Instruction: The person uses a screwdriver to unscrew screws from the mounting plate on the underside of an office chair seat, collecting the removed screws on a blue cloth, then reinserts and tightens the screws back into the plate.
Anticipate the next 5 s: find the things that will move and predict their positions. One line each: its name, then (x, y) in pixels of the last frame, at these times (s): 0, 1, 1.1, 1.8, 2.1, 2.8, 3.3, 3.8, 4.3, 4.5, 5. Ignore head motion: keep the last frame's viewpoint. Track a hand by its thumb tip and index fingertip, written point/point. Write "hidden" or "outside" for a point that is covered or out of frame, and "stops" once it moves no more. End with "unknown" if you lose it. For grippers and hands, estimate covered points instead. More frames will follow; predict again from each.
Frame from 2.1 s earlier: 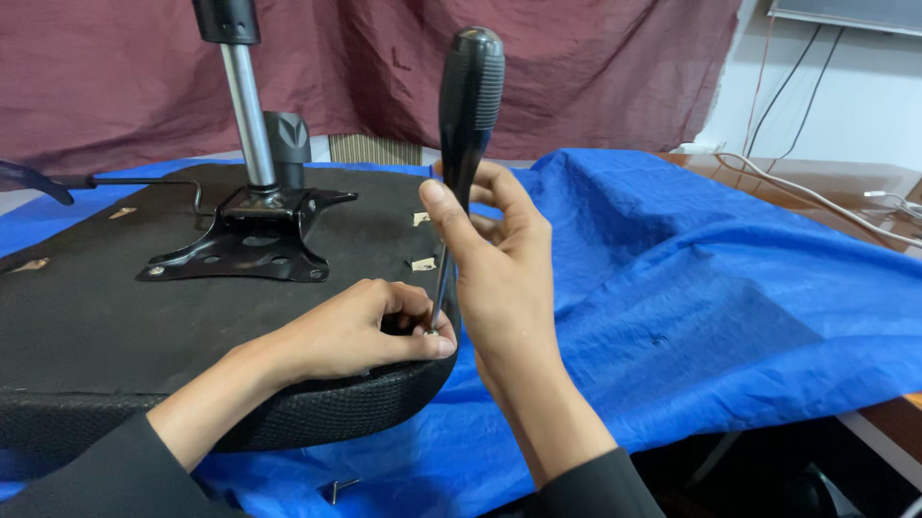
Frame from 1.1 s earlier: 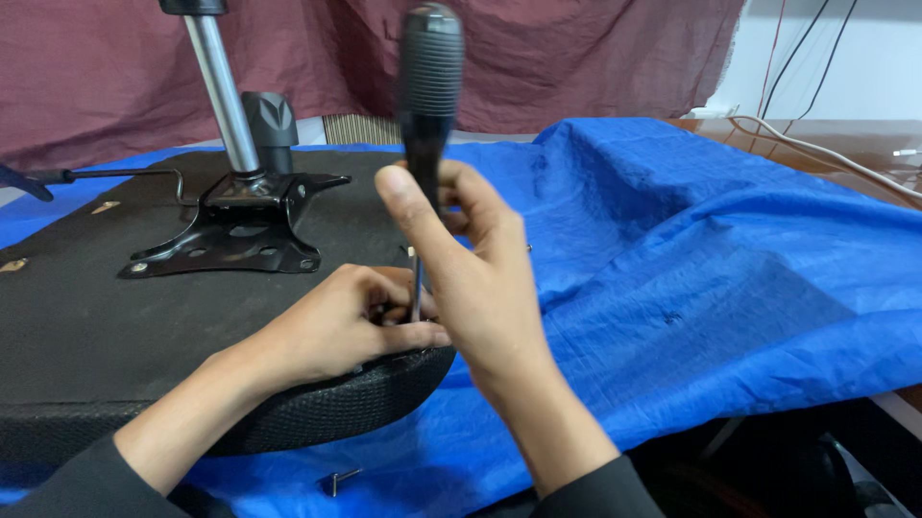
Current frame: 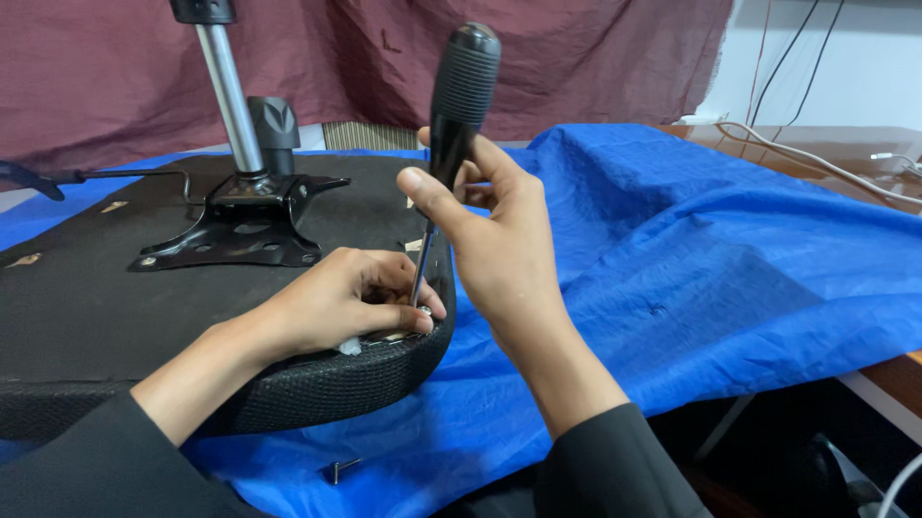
black-handled screwdriver: (447, 161) (422, 160) (413, 160) (441, 159) (410, 155) (439, 158) (446, 162) (438, 163) (444, 161) (450, 163) (463, 169)
left hand: (425, 321)/(429, 317) (431, 332)/(439, 325) (430, 332)/(438, 325) (431, 321)/(433, 325) (430, 324)/(436, 323) (426, 323)/(429, 327) (430, 322)/(393, 328) (425, 327)/(432, 324) (425, 321)/(387, 331) (425, 320)/(403, 331) (428, 328)/(437, 323)
right hand: (406, 182)/(421, 137) (405, 166)/(411, 122) (385, 182)/(401, 142) (425, 171)/(440, 103) (399, 193)/(422, 143) (413, 175)/(431, 121) (411, 181)/(419, 159) (409, 182)/(418, 162) (432, 165)/(455, 148) (441, 150)/(447, 147) (462, 159)/(469, 135)

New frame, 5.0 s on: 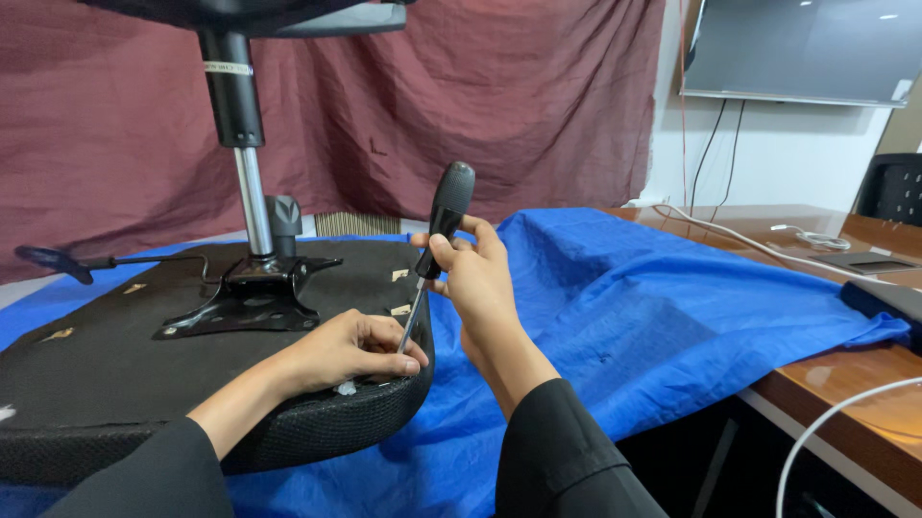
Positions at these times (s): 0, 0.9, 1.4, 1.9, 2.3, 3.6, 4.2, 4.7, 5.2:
black-handled screwdriver: (436, 245) (434, 244) (413, 243) (440, 250) (436, 250) (427, 249) (412, 246) (424, 247) (422, 252)
left hand: (412, 370)/(420, 368) (414, 370)/(396, 377) (413, 368)/(414, 368) (413, 371)/(418, 368) (409, 373)/(419, 370) (412, 368)/(413, 371) (411, 370)/(414, 369) (408, 370)/(410, 372) (412, 367)/(401, 379)
right hand: (435, 237)/(441, 220) (419, 239)/(441, 221) (401, 254)/(417, 228) (427, 249)/(445, 229) (424, 256)/(447, 224) (409, 259)/(433, 233) (413, 246)/(421, 198) (418, 242)/(444, 204) (418, 247)/(429, 213)

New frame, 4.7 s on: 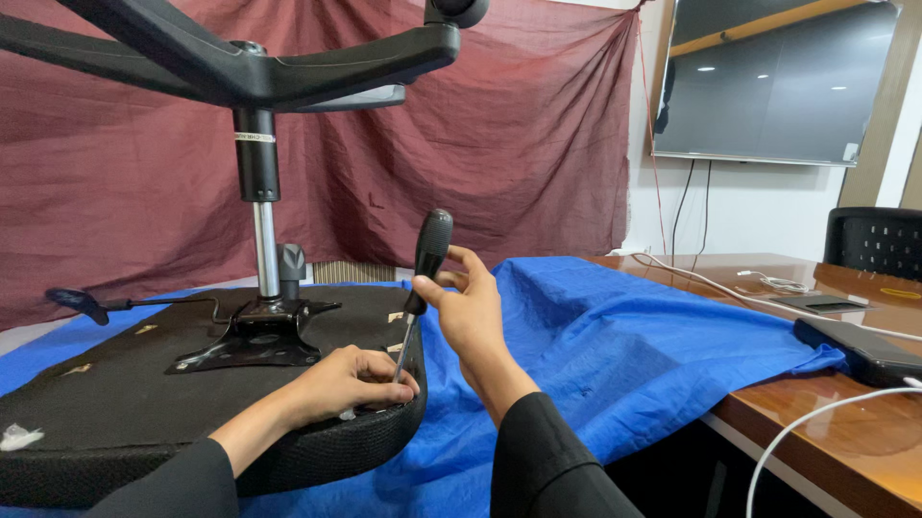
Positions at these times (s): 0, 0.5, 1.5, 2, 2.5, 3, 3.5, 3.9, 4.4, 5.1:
right hand: (415, 281)/(438, 249) (416, 285)/(425, 256) (412, 280)/(438, 256) (413, 275)/(435, 245) (418, 273)/(438, 238) (417, 268)/(438, 245) (418, 246)/(449, 225) (425, 239)/(453, 223) (432, 243)/(456, 226) (447, 235)/(446, 202)

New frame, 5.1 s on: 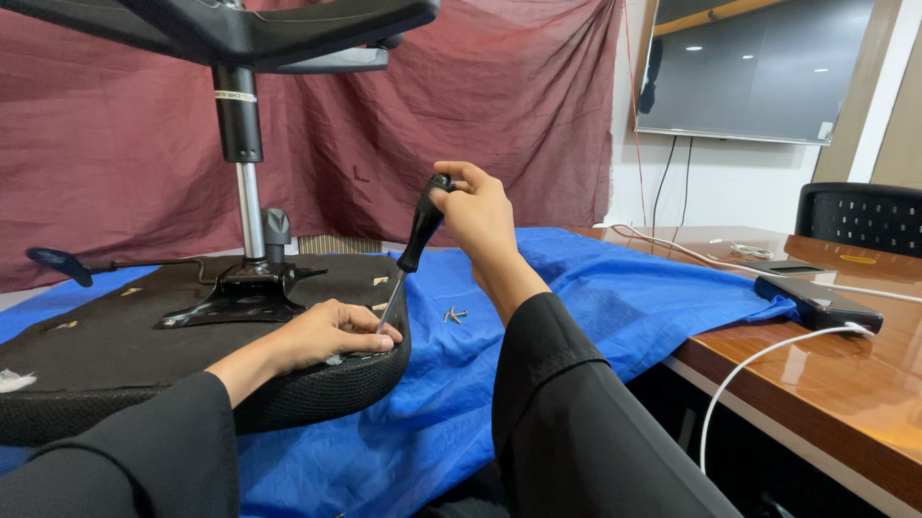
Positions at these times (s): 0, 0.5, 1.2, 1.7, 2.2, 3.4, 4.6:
right hand: (431, 190)/(430, 159) (415, 186)/(431, 167) (431, 191)/(425, 156) (410, 185)/(426, 156) (411, 187)/(420, 166) (399, 183)/(414, 165) (401, 188)/(411, 162)

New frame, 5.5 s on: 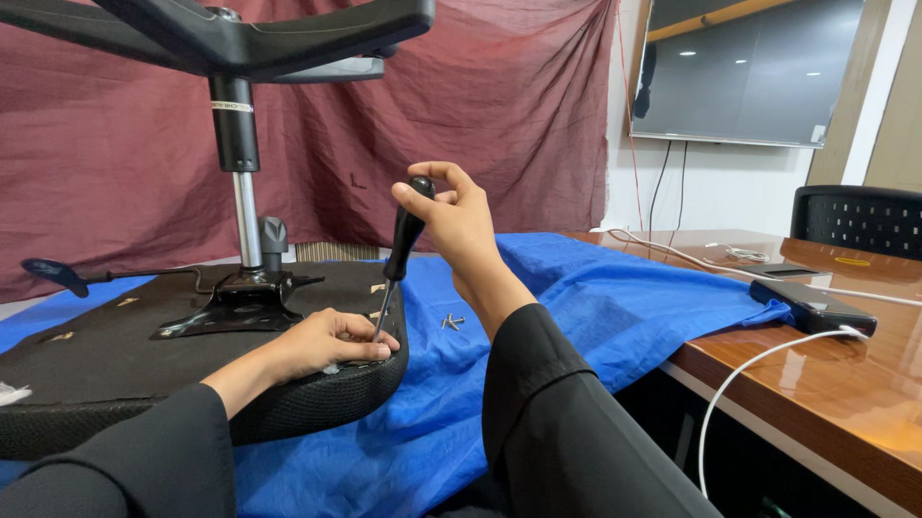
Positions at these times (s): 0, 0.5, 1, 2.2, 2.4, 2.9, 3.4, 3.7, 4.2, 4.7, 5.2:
right hand: (402, 194)/(412, 177) (398, 196)/(401, 170) (416, 193)/(407, 164) (403, 185)/(397, 166) (393, 192)/(401, 172) (398, 191)/(398, 171) (402, 191)/(401, 172) (406, 200)/(419, 182) (404, 194)/(403, 166) (409, 191)/(403, 161) (422, 190)/(419, 164)

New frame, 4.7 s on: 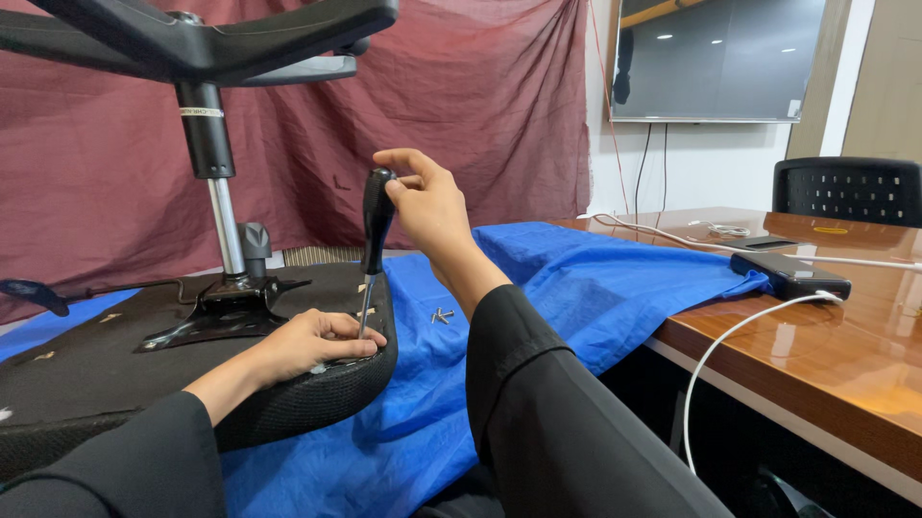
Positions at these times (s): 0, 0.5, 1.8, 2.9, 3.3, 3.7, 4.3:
right hand: (383, 183)/(375, 153) (395, 182)/(392, 156) (377, 191)/(386, 175) (360, 191)/(372, 170) (352, 200)/(364, 170) (363, 191)/(374, 171) (376, 180)/(363, 151)

